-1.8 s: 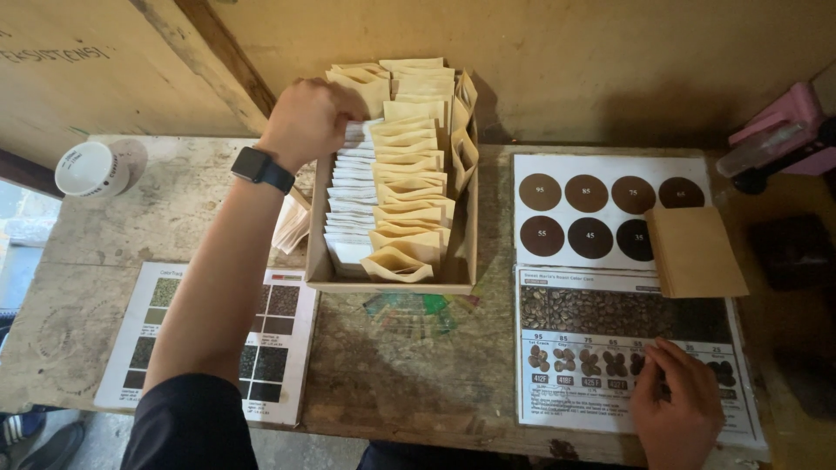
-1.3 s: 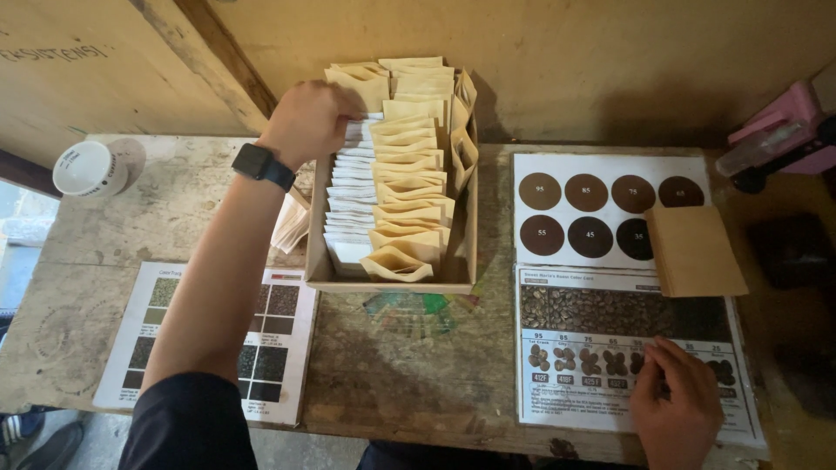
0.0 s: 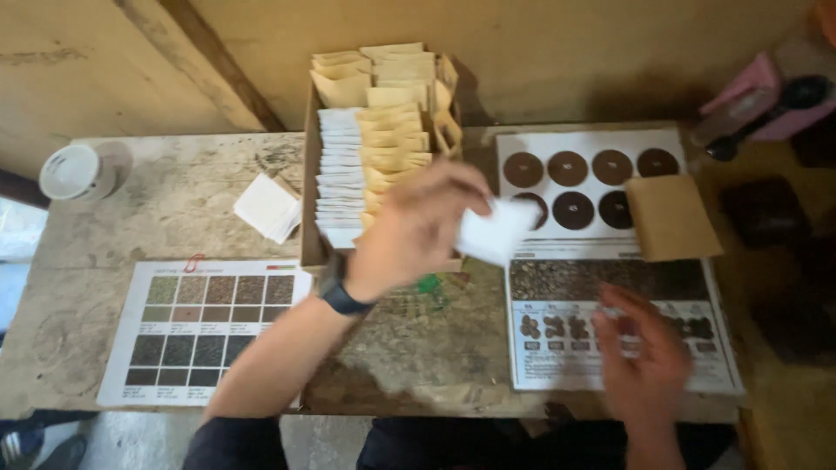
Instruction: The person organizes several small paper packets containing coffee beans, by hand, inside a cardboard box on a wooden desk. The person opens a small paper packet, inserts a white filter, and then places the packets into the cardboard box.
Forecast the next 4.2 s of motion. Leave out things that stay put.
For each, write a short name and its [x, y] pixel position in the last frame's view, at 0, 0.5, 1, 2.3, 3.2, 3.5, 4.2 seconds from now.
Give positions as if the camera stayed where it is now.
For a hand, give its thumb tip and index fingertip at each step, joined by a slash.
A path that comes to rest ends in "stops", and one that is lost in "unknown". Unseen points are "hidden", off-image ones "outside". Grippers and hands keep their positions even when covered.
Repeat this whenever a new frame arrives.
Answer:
white drip filter bag: [496, 230] [622, 326] [658, 324] [659, 327] [642, 336] [620, 337] [632, 338]
brown paper packet: [673, 217] [673, 217] [673, 217] [678, 208] [584, 252] [573, 256] [579, 270]
left hand: [476, 222]/[485, 214] [628, 290]/[632, 283] [671, 255]/[664, 241] [673, 239]/[671, 233] [577, 294]/[578, 293] [576, 299]/[577, 295] [584, 312]/[593, 312]
right hand: [600, 316]/[606, 297] [628, 333]/[637, 317] [666, 334]/[680, 316] [665, 331]/[681, 316] [641, 343]/[658, 314] [621, 335]/[635, 315] [638, 335]/[639, 322]

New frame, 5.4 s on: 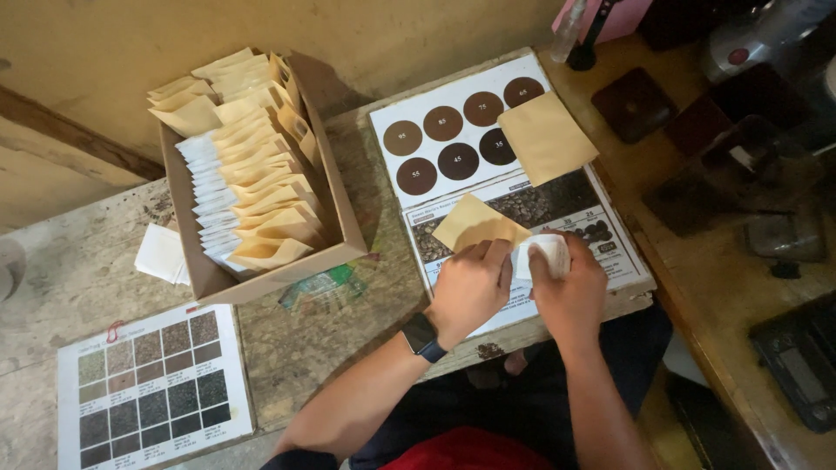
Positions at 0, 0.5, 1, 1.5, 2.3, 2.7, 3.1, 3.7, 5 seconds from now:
white drip filter bag: [542, 256] [547, 255] [511, 287] [501, 270] [557, 253] [557, 251] [551, 251] [548, 250] [541, 262]
brown paper packet: [478, 227] [484, 226] [503, 247] [480, 237] [488, 233] [487, 231] [484, 227] [483, 225] [487, 248]
left hand: [501, 255]/[504, 256] [506, 238]/[506, 248] [466, 218]/[509, 234] [446, 216]/[488, 224] [515, 276]/[501, 273] [515, 273]/[502, 279] [510, 272]/[499, 275] [507, 270]/[495, 276] [517, 282]/[511, 288]
right hand: [534, 252]/[542, 240] [534, 244]/[540, 228] [523, 275]/[506, 263] [512, 267]/[505, 256] [532, 247]/[547, 229] [531, 249]/[544, 230] [530, 248]/[540, 231] [529, 249]/[539, 233] [531, 275]/[528, 236]

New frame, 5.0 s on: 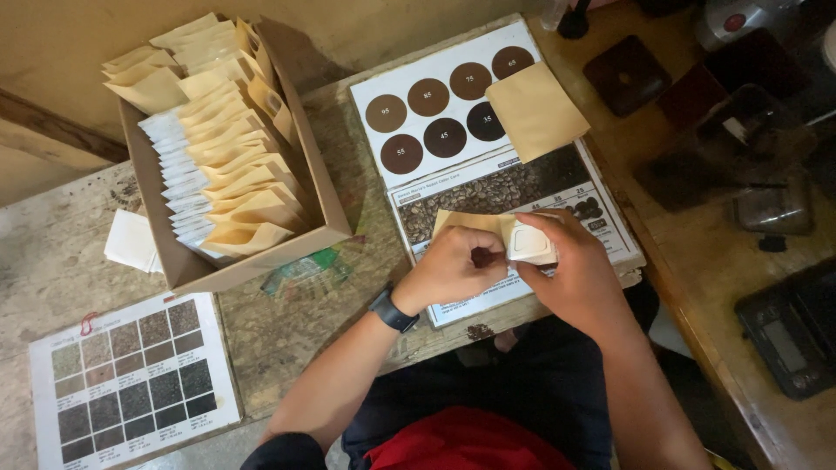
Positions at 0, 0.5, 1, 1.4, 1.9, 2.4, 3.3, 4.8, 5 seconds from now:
white drip filter bag: [530, 243] [532, 245] [531, 251] [530, 262] [514, 262] [533, 243] [529, 258] [512, 243] [509, 243]
brown paper packet: [474, 230] [480, 224] [487, 223] [489, 227] [489, 226] [499, 223] [494, 253] [507, 211] [505, 210]
left hand: [506, 264]/[500, 270] [507, 264]/[506, 266] [507, 259]/[506, 262] [507, 261]/[502, 264] [495, 249]/[502, 253] [506, 246]/[510, 245] [500, 236]/[507, 233] [486, 233]/[489, 243] [485, 231]/[484, 244]
right hand: [520, 257]/[517, 216] [518, 255]/[526, 222] [521, 260]/[529, 236] [519, 269]/[525, 260] [534, 266]/[526, 257] [536, 253]/[544, 238] [516, 264]/[505, 245] [499, 243]/[492, 224] [501, 248]/[488, 231]

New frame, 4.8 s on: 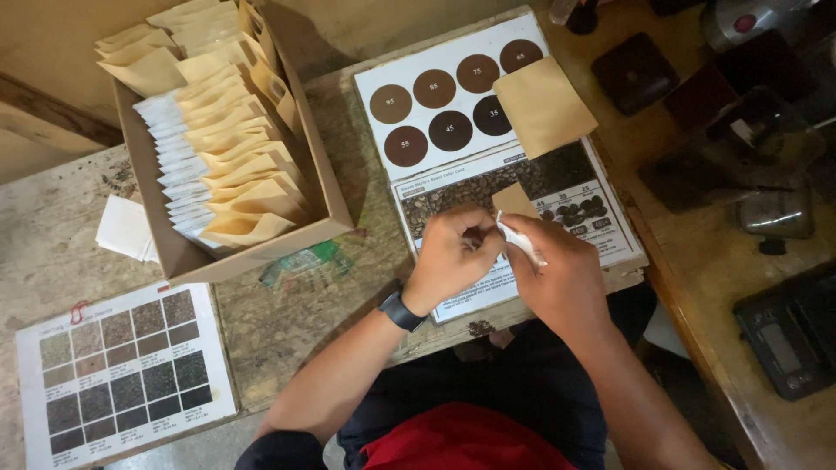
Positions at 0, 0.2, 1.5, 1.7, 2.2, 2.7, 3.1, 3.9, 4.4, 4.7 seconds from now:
white drip filter bag: [519, 240] [516, 240] [514, 231] [513, 229] [481, 250] [464, 260] [516, 216] [501, 230] [492, 227] [503, 216]
brown paper packet: [513, 208] [513, 206] [504, 200] [503, 202] [479, 200] [468, 196] [498, 188] [488, 204] [488, 189] [484, 192]
left hand: [492, 230]/[495, 240] [491, 227]/[490, 241] [499, 230]/[502, 240] [502, 232]/[503, 241] [442, 171]/[505, 195] [462, 210]/[487, 200] [512, 227]/[504, 228] [501, 227]/[494, 254] [485, 222]/[472, 242] [497, 221]/[483, 239]
right hand: [506, 240]/[499, 220] [507, 244]/[495, 227] [510, 232]/[518, 235] [518, 230]/[516, 228] [500, 249]/[486, 231] [478, 253]/[468, 244] [521, 227]/[512, 211] [517, 239]/[501, 214] [505, 240]/[497, 214] [509, 229]/[499, 208]

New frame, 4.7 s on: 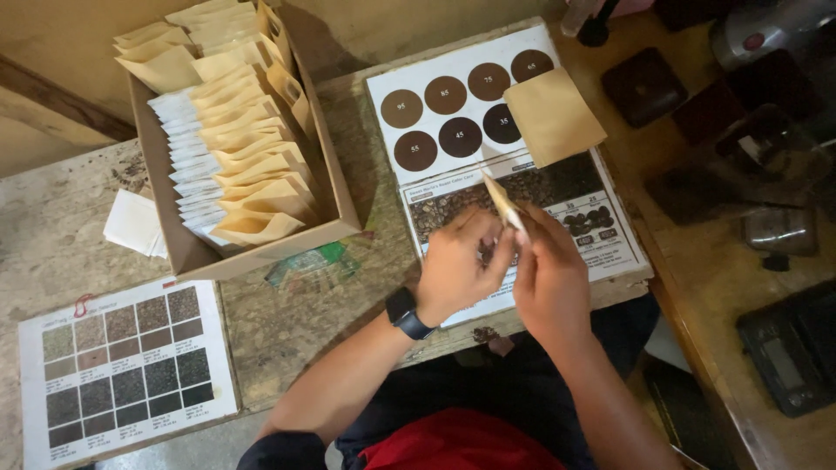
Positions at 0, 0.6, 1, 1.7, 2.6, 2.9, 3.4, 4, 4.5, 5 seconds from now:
white drip filter bag: [516, 223] [522, 224] [531, 219] [535, 221] hidden hidden hidden hidden hidden hidden
brown paper packet: [499, 198] [498, 185] [500, 198] [518, 199] [535, 232] [529, 235] [554, 183] [557, 115] [539, 108] [557, 110]
left hand: [512, 228]/[496, 245] [511, 239]/[495, 257] [516, 238]/[494, 262] [522, 247]/[506, 268] [490, 211]/[482, 184] [505, 229]/[507, 201] [491, 201]/[485, 190] [484, 209]/[484, 191] [489, 210]/[490, 197] [472, 206]/[461, 227]
right hand: [523, 236]/[513, 216] [518, 234]/[523, 199] [528, 236]/[523, 272] [531, 235]/[529, 240] [584, 253]/[569, 250] [583, 221]/[574, 246] [570, 176]/[583, 183] [572, 128]/[609, 102] [509, 119]/[531, 103] [253, 93]/[229, 91]

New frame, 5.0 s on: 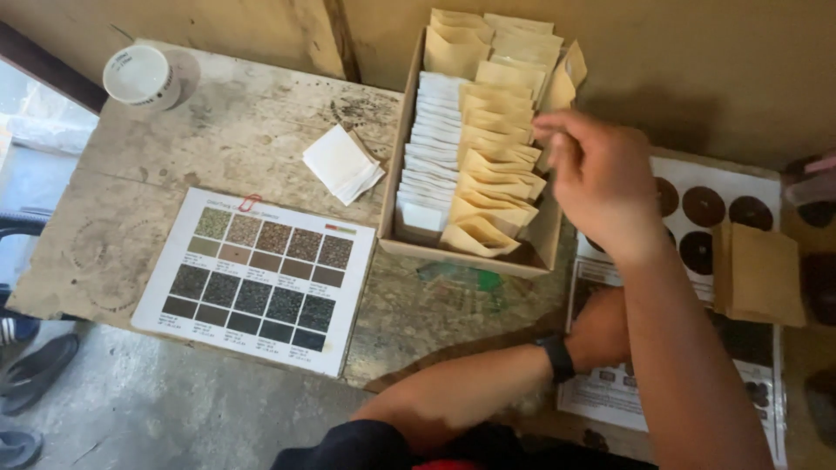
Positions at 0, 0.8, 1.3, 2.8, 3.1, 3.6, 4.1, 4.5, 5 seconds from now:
brown paper packet: [764, 274] [764, 274] [764, 274] [749, 270] [748, 264] [740, 313] [560, 195] [437, 38] [464, 45]
white drip filter bag: [441, 78] [443, 76] [466, 41] [720, 376] [732, 379] [716, 378] [699, 369] stops
left hand: [661, 324]/[631, 333] [606, 295]/[592, 301] [626, 322]/[620, 327] [754, 326]/[765, 294] [757, 299]/[755, 291] [771, 326]/[749, 326] [532, 180]/[543, 192] outside/[412, 13] [456, 14]/[459, 24]
right hand: [562, 140]/[534, 124] [480, 71]/[456, 78] [495, 14]/[492, 14] [742, 397]/[746, 373] [752, 400]/[753, 379] [740, 406]/[727, 380] [716, 388]/[717, 380] stops

